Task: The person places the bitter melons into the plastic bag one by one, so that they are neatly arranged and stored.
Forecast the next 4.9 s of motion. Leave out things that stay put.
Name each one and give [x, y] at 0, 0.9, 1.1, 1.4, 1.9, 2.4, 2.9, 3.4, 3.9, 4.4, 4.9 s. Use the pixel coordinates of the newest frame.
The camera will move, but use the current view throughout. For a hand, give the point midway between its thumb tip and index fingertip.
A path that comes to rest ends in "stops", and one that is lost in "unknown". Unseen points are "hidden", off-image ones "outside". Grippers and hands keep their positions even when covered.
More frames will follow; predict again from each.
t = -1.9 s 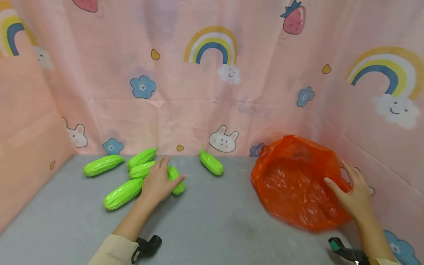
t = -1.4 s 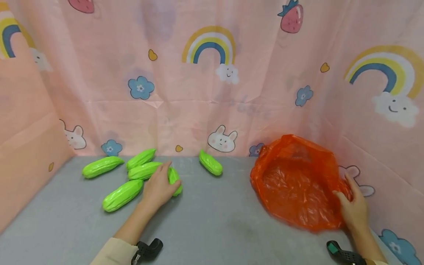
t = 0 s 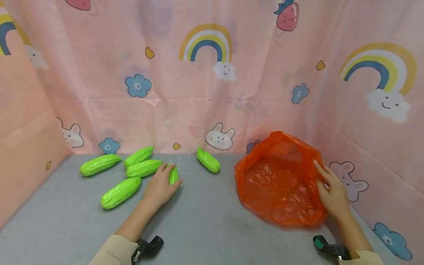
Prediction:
green bitter melon: [173, 177] [189, 167] [197, 166] [210, 166] [229, 163] [248, 164] [250, 160] [260, 174] [257, 179] [256, 180] [254, 181]
left hand: [185, 172] [197, 164] [204, 162] [214, 158] [238, 152] [253, 152] [258, 151] [270, 166] [267, 171] stops

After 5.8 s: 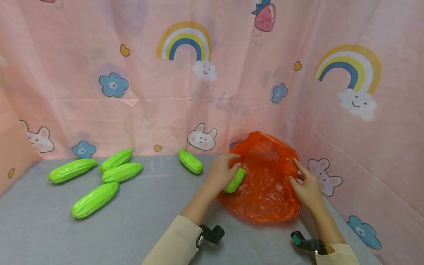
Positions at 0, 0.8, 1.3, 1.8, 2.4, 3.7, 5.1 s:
green bitter melon: [191, 162] [191, 162] [191, 162] [193, 162] [193, 161] [211, 147] [246, 178]
left hand: [246, 159] [211, 147] [202, 150] [201, 156] [201, 156] [221, 145] [258, 178]

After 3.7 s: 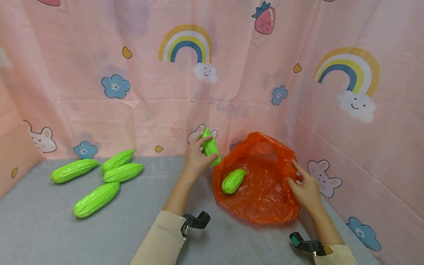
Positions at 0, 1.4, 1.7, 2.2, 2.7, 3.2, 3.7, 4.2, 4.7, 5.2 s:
green bitter melon: [211, 147] [246, 179] [247, 183] stops
left hand: [222, 146] [257, 179] [258, 184] [258, 184] [257, 185] [257, 184] [251, 175] [220, 172] [183, 177] [139, 184]

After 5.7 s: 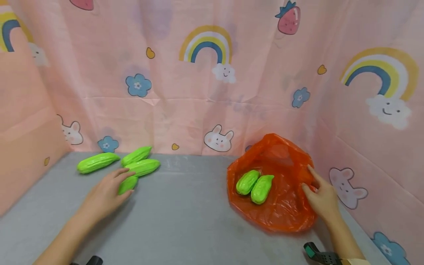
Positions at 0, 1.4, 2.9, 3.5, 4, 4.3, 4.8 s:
green bitter melon: [121, 189] [125, 188] [128, 187] [140, 181] [173, 184] [192, 186] [216, 180]
left hand: [142, 181] [142, 183] [140, 182] [153, 177] [179, 177] [196, 178] [220, 170]

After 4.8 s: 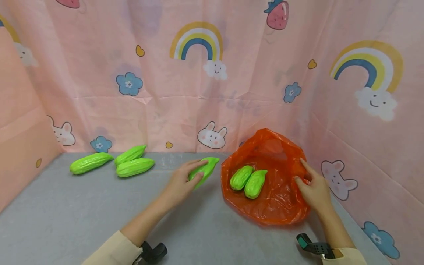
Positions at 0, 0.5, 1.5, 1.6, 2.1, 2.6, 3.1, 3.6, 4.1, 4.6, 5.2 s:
green bitter melon: [201, 172] [219, 169] [258, 174] [261, 174] [270, 177] [275, 183] [280, 187] [282, 190] [281, 193] stops
left hand: [213, 167] [230, 167] [270, 172] [273, 172] [281, 175] [285, 180] [291, 185] [292, 189] [290, 189] [268, 178] [245, 175]

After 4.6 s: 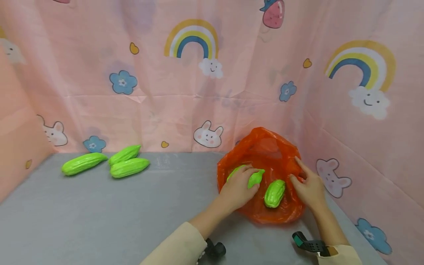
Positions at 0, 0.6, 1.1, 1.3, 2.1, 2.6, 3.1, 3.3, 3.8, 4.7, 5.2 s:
green bitter melon: [130, 168] [130, 168] [130, 168] [130, 168] [130, 168] [130, 168] [130, 168] [133, 166] [132, 166] [143, 155] [155, 151]
left hand: [265, 177] [241, 175] [227, 176] [219, 174] [177, 158] [155, 153] [147, 157] [144, 160] [144, 164] [154, 152] [166, 149]

